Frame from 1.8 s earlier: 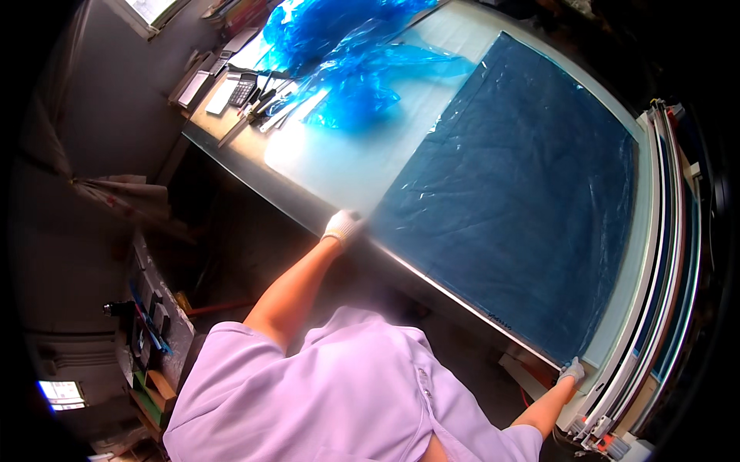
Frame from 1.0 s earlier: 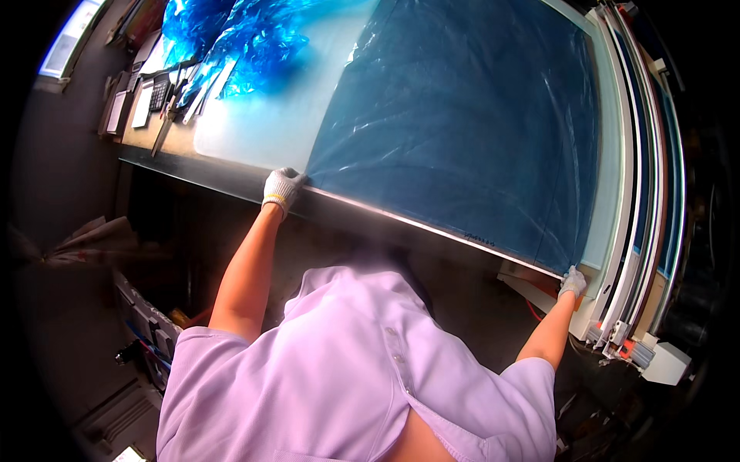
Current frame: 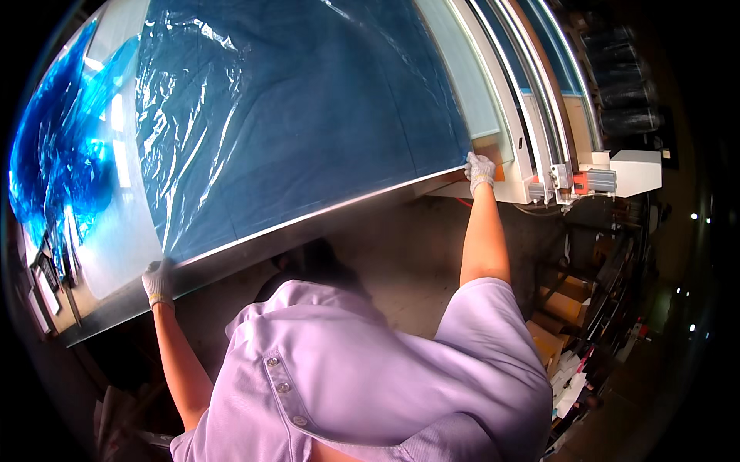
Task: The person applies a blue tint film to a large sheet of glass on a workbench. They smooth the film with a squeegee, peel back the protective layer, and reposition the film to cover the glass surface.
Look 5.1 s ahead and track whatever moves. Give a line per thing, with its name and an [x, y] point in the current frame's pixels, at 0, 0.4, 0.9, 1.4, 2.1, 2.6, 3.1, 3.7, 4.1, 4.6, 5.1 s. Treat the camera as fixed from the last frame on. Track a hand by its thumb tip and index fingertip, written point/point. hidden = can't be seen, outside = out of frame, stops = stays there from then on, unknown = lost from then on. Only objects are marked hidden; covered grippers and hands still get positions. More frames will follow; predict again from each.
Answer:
large dark blue film-covered sheet: [295, 92] [298, 90] [301, 91] [276, 84] [259, 67] [269, 56] [281, 41] [312, 33] [329, 29] [346, 76] [319, 62]
left hand: [165, 257]/[166, 264] [165, 263]/[166, 268] [165, 257]/[166, 266] [170, 260]/[172, 265] [168, 253]/[164, 254] [178, 249]/[179, 250] [227, 235]/[227, 242] [279, 164]/[288, 156] [257, 96]/[257, 100] [315, 167]/[317, 174] [282, 134]/[273, 105]
right hand: [469, 151]/[469, 157] [469, 137]/[468, 145] [464, 143]/[467, 148] [466, 148]/[474, 149] [477, 140]/[478, 139] [418, 155]/[416, 159] [433, 98]/[434, 102] [396, 181]/[394, 179] [453, 186]/[450, 181] [495, 187]/[495, 187] [433, 148]/[443, 133]

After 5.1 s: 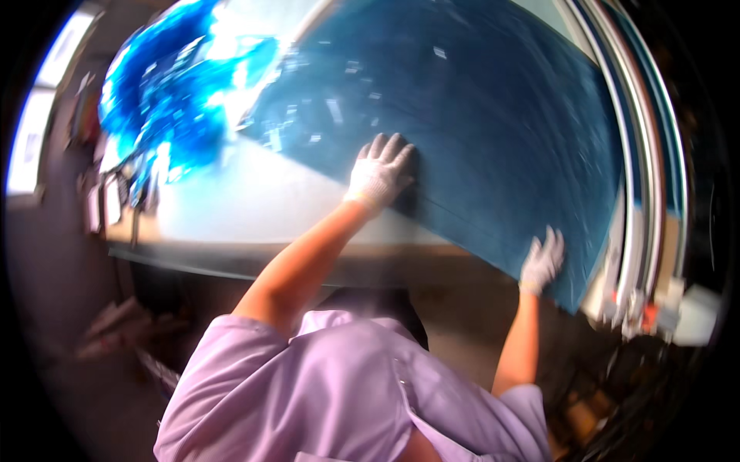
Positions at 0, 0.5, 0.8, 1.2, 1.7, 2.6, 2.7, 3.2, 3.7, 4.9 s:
large dark blue film-covered sheet: [462, 115] [431, 106] [441, 98] [452, 91] [488, 105] [445, 79] [442, 79] [430, 33] [362, 53] [432, 120]
left hand: [407, 176]/[407, 145] [281, 138]/[262, 119] [259, 122]/[240, 116] [246, 126]/[246, 125] [298, 133]/[299, 124] [305, 237]/[332, 229] [321, 243]/[332, 234] [257, 85]/[269, 86] [286, 145]/[298, 133] [199, 185]/[192, 179]
right hand: [538, 239]/[552, 228] [545, 241]/[557, 231] [544, 242]/[557, 233] [546, 244]/[558, 236] [574, 287]/[576, 290] [456, 266]/[471, 253] [479, 259]/[505, 244] [535, 208]/[535, 191] [346, 192]/[350, 194] [580, 211]/[582, 217]

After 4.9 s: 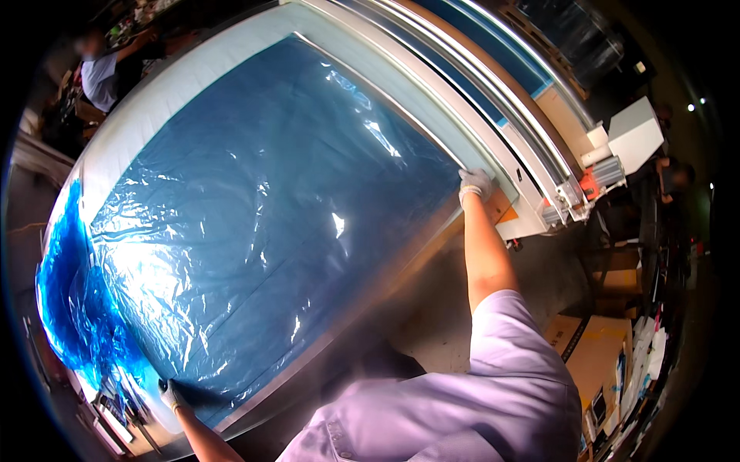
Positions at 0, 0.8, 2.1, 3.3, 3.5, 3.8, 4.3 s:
large dark blue film-covered sheet: [283, 214] [266, 215] [235, 218] [254, 207] [248, 207] [243, 204] [238, 203]
left hand: [167, 378]/[159, 375] [171, 379]/[161, 376] [183, 397]/[183, 396] [176, 385]/[170, 387] [178, 389]/[171, 391] [178, 391]/[171, 393] [180, 395]/[173, 397]
right hand: [460, 172]/[467, 173] [472, 177]/[477, 179] [443, 134]/[446, 136] [352, 108]/[355, 95] [342, 92]/[348, 81] [324, 70]/[333, 62] [308, 71]/[319, 59]

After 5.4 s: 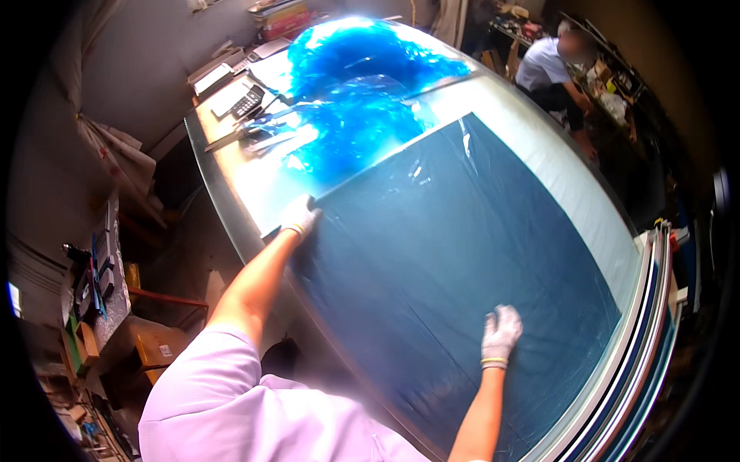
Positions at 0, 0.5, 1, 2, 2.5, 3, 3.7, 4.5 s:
thin translucent blue film: hidden hidden [340, 68] [286, 72] [503, 253] [437, 320] [450, 300] [464, 290]
left hand: [320, 210]/[310, 201] [317, 142]/[296, 105] [316, 60]/[305, 55] [273, 138]/[280, 109] [283, 166]/[292, 143] [376, 219]/[389, 186] [464, 95]/[473, 94] [377, 56]/[383, 60]
right hand: [491, 317]/[503, 308] [407, 303]/[424, 293] [351, 287]/[358, 285] [326, 89]/[333, 85] [528, 378]/[531, 374] [451, 456]/[465, 458] [434, 427]/[434, 419] unknown

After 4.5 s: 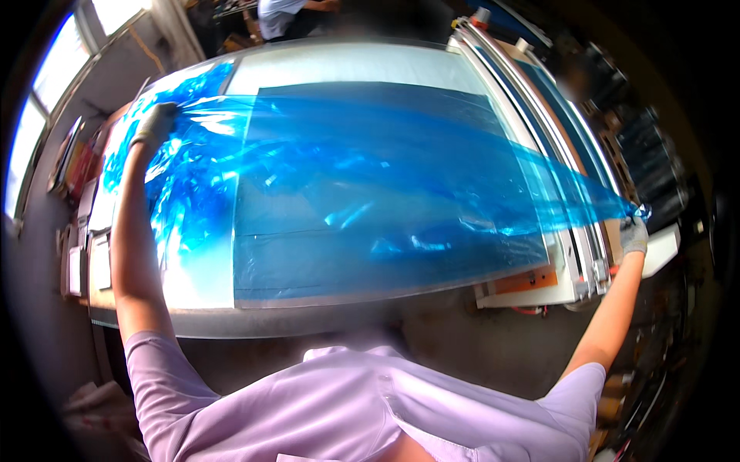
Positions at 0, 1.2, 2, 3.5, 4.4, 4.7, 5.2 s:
thin translucent blue film: [370, 173] [417, 239] [449, 218] [417, 145] [429, 156] [402, 166] [381, 194]
left hand: [175, 113]/[180, 112] [327, 220]/[335, 180] [366, 185]/[368, 186] [285, 94]/[279, 69] [381, 186]/[350, 164] [334, 221]/[304, 209] [259, 227]/[248, 223]
right hand: [633, 211]/[631, 202] [621, 162]/[616, 170] [656, 160]/[653, 163] [551, 218]/[541, 202] [505, 218]/[491, 214] [508, 225]/[506, 226] [568, 235]/[561, 232]

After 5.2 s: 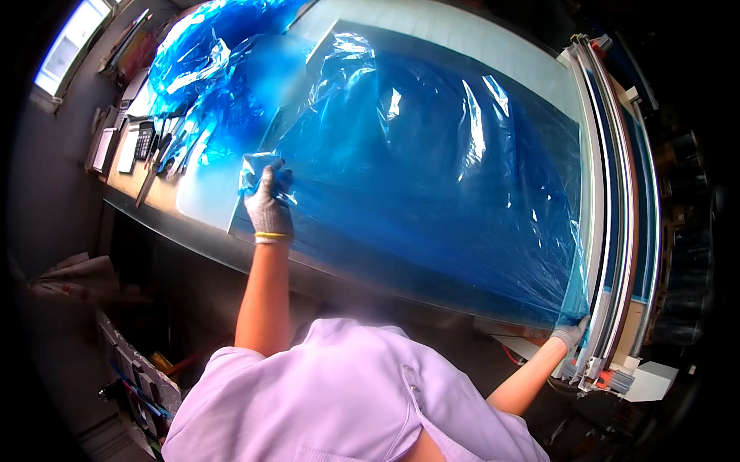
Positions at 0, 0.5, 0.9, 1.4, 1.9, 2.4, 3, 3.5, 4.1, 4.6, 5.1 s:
thin translucent blue film: [422, 179] [432, 183] [456, 140] [585, 65] [626, 109] [516, 123] [485, 134] [449, 151] [424, 172] [418, 173] [415, 182]
left hand: [270, 168]/[263, 159] [185, 136]/[197, 136] [282, 43]/[289, 35] outside [140, 57]/[154, 35] [235, 119]/[241, 106] [254, 147]/[259, 136] [260, 165]/[266, 157] [249, 189]/[249, 192] [241, 193]/[241, 198] [239, 207]/[237, 207]
right hand: [588, 313]/[584, 305] [633, 312]/[626, 298] [635, 201]/[627, 194] unknown

